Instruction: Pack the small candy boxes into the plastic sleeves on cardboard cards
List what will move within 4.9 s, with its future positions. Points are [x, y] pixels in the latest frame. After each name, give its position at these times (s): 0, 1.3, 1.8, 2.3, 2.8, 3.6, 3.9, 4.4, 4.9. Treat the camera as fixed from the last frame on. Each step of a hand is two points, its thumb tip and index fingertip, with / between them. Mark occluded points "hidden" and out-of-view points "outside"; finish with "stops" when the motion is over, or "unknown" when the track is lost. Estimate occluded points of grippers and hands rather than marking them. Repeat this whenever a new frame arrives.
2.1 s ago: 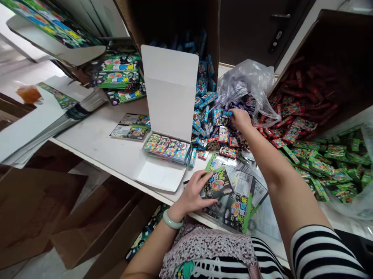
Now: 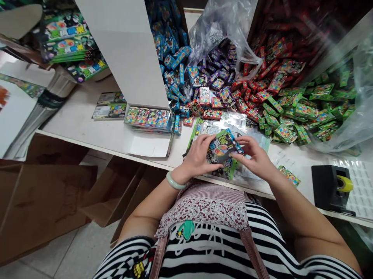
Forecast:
clear plastic sleeve with black and green card: [220, 148] [223, 167] [218, 169] [212, 169] [222, 169] [243, 168] [241, 166] [217, 167] [213, 166]
small blue candy box: [235, 143] [227, 152] [221, 151] [216, 153] [225, 154] hidden hidden hidden hidden
left hand: [223, 169]/[216, 136] [218, 164]/[216, 148] [214, 148]/[213, 143] [220, 149]/[215, 150] [219, 157]/[219, 154] [216, 149]/[215, 147] [218, 149]/[216, 147] [219, 150]/[219, 151] [226, 150]/[220, 149]
right hand: [235, 153]/[235, 140] [235, 158]/[238, 147] [235, 151]/[235, 143] [226, 149]/[230, 152] [230, 159]/[230, 159] [295, 164]/[294, 165] [303, 161]/[305, 165] [226, 147]/[228, 148] [227, 146]/[229, 148]

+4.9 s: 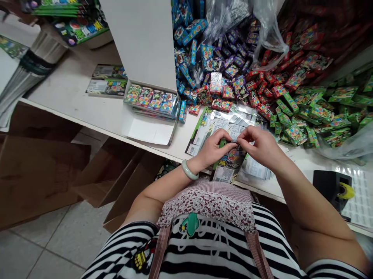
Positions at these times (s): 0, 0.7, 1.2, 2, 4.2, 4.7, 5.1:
clear plastic sleeve with black and green card: [228, 161] [168, 117] [149, 98] [154, 95] stops
small blue candy box: hidden [186, 100] [167, 102] stops
clear plastic sleeve with black and green card: hidden [229, 151] [229, 151] [235, 135] [237, 164] [231, 164] [226, 166]
left hand: [236, 145]/[230, 143] [166, 132]/[168, 121] [158, 114]/[159, 98] [217, 136]/[222, 129] unknown
right hand: [238, 141]/[240, 143] [245, 134]/[244, 133] [239, 141]/[238, 142] [239, 131]/[241, 131] [243, 143]/[245, 145] [241, 143]/[242, 143] [236, 147]/[237, 149]

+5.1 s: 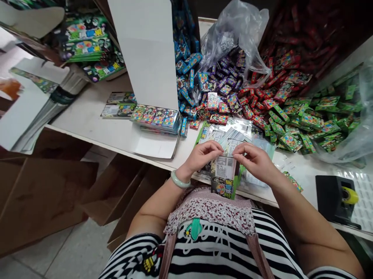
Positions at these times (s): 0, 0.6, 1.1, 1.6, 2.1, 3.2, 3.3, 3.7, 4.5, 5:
clear plastic sleeve with black and green card: [224, 175] [232, 174] [236, 170] [238, 171] [233, 172] [221, 157] [220, 152] [219, 147] [230, 155] [225, 150]
small green candy box: hidden [291, 141] [291, 141] [291, 141] [291, 141] [291, 141] [291, 139] [291, 141] [244, 154] [255, 148]
left hand: [223, 153]/[218, 156] [227, 157]/[225, 156] [227, 147]/[222, 146] [233, 151]/[230, 150] [232, 153]/[230, 154] [209, 136]/[208, 132] [203, 135]/[201, 130] [205, 147]/[199, 136] [233, 157]/[232, 143] [223, 162]/[231, 139]
right hand: [232, 157]/[234, 158] [239, 160]/[238, 159] [297, 166]/[294, 164] [305, 165]/[305, 169] [234, 150]/[237, 152] [280, 136]/[279, 132] [289, 139]/[293, 136] [296, 144]/[297, 143] [245, 163]/[244, 146] [251, 160]/[252, 145]

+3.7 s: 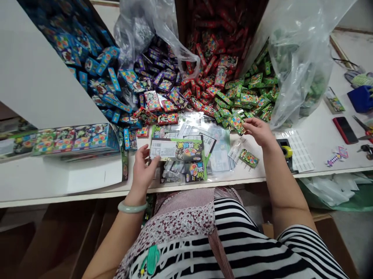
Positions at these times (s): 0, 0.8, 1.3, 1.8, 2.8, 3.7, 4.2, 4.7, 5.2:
clear plastic sleeve with black and green card: [176, 150] [183, 156] [180, 152] [178, 159] [168, 153] [163, 156] [170, 157] [176, 162] [175, 158]
small green candy box: [237, 123] [197, 150] [207, 141] [205, 156] hidden hidden hidden hidden hidden
small red candy box: hidden hidden hidden hidden [206, 111] [206, 129] [195, 148] [198, 156] [190, 150]
left hand: [159, 155]/[148, 146] [186, 158]/[185, 143] [184, 164]/[182, 139] [185, 172]/[181, 144] [178, 167]/[165, 140] [170, 168]/[156, 142] [179, 171]/[167, 144] [182, 175]/[172, 148] [182, 174]/[170, 145]
right hand: [241, 125]/[243, 123] [202, 158]/[194, 142] [208, 153]/[203, 138] [208, 165]/[201, 153] [206, 118]/[204, 116] [206, 132]/[207, 118] [196, 149]/[197, 134] [198, 154]/[197, 144] [192, 164]/[184, 149]

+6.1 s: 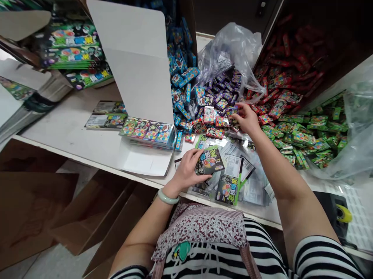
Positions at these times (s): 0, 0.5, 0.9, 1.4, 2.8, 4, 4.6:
clear plastic sleeve with black and green card: [207, 162] [209, 165] [209, 169] [215, 172] [203, 169] [208, 172] [213, 174]
small purple candy box: [233, 117] [241, 152] [240, 165] [241, 173] hidden hidden hidden
small blue candy box: [200, 95] [200, 95] [200, 95] [200, 95] [200, 95] [240, 164] [250, 180]
left hand: [211, 176]/[205, 148] [212, 178]/[207, 151] [212, 184]/[208, 156] [216, 189]/[216, 159] [207, 184]/[200, 153] [211, 187]/[208, 159] [216, 190]/[216, 160]
right hand: [231, 116]/[233, 107] [237, 154]/[237, 146] [244, 176]/[238, 158] [240, 182]/[237, 163] [198, 101]/[204, 97] [246, 174]/[237, 156] [252, 190]/[242, 169]

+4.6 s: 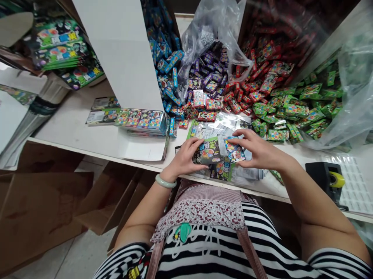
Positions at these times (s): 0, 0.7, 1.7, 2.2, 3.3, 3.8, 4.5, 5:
clear plastic sleeve with black and green card: [205, 152] [212, 155] [209, 153] [208, 152] [225, 158] [225, 166] [221, 168] [217, 169]
small blue candy box: [234, 150] [235, 153] [232, 149] [231, 155] [226, 137] [223, 142] [219, 149] [214, 152]
left hand: [208, 167]/[205, 138] [213, 171]/[212, 142] [212, 169]/[210, 140] [211, 168]/[209, 138] [218, 151]/[212, 134] [218, 158]/[216, 143] [218, 147]/[215, 147] [215, 151]/[212, 155]
right hand: [240, 162]/[228, 142] [238, 162]/[228, 147] [233, 158]/[226, 141] [235, 163]/[226, 148] [237, 144]/[244, 132] [234, 148]/[235, 148] [226, 148]/[231, 147] [228, 158]/[229, 156]

